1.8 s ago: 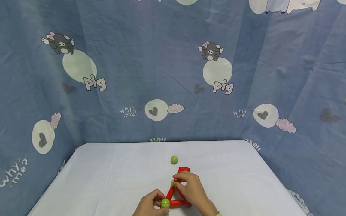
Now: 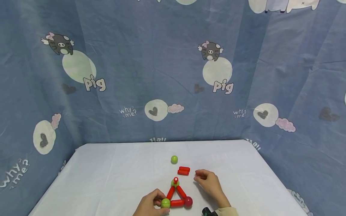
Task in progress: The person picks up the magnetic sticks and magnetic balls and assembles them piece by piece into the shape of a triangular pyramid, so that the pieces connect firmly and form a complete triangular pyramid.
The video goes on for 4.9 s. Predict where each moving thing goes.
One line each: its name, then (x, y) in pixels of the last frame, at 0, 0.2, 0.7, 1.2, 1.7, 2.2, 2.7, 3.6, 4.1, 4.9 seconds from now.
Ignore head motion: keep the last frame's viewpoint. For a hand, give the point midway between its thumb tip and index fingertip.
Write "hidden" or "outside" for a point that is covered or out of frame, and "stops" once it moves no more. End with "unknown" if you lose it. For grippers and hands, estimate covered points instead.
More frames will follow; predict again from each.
red magnetic stick: (183, 173) (183, 173) (183, 173) (183, 173) (183, 173) (183, 173) (183, 172) (183, 171) (184, 169) (186, 166)
right hand: (190, 174) (189, 175) (187, 174) (185, 173) (184, 173) (181, 172) (181, 172) (181, 171) (181, 169) (184, 165)

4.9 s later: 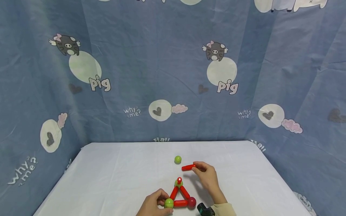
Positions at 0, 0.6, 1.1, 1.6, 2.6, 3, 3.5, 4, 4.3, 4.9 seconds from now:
red magnetic stick: (190, 167) (189, 164) (185, 166) (181, 169) (175, 179) (175, 182) (173, 186) (173, 188) stops
right hand: (187, 165) (186, 161) (182, 162) (177, 165) (170, 175) (169, 178) (168, 182) (167, 184) stops

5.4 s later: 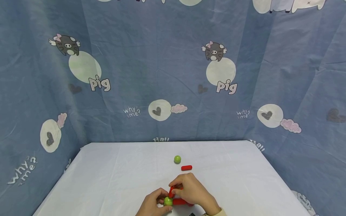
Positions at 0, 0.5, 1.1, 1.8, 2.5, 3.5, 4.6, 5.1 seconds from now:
right hand: (166, 188) (165, 190) (167, 190) (168, 190) (173, 182) (193, 167) (196, 171) (194, 172)

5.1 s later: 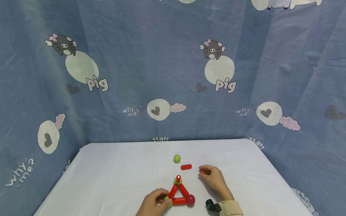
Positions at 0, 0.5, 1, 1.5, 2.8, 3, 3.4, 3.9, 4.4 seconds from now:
right hand: (194, 171) (191, 169) (189, 168) (186, 167) (185, 166) (185, 168) (185, 164) (185, 161) (186, 158)

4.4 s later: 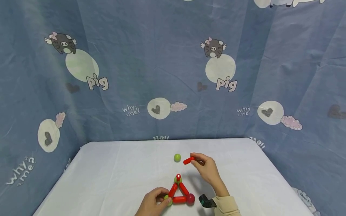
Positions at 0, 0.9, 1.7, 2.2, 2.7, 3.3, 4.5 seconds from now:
red magnetic stick: (172, 191) (169, 188) (166, 186) stops
red magnetic stick: (189, 160) (186, 166) (185, 173) (184, 178) (183, 182) stops
triangular magnetic stick-and-ball assembly: (179, 193) (175, 189) (172, 187) stops
left hand: (167, 194) (164, 192) (161, 189) stops
right hand: (186, 158) (182, 162) (180, 170) (178, 175) (176, 178) (176, 180) (174, 186)

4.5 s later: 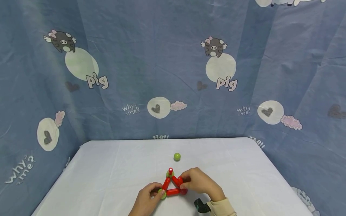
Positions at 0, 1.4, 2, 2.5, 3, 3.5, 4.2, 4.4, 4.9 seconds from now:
right hand: (174, 185) (172, 185) (172, 184) (170, 171) (167, 172) (168, 174) (180, 167) (182, 167) (185, 167)

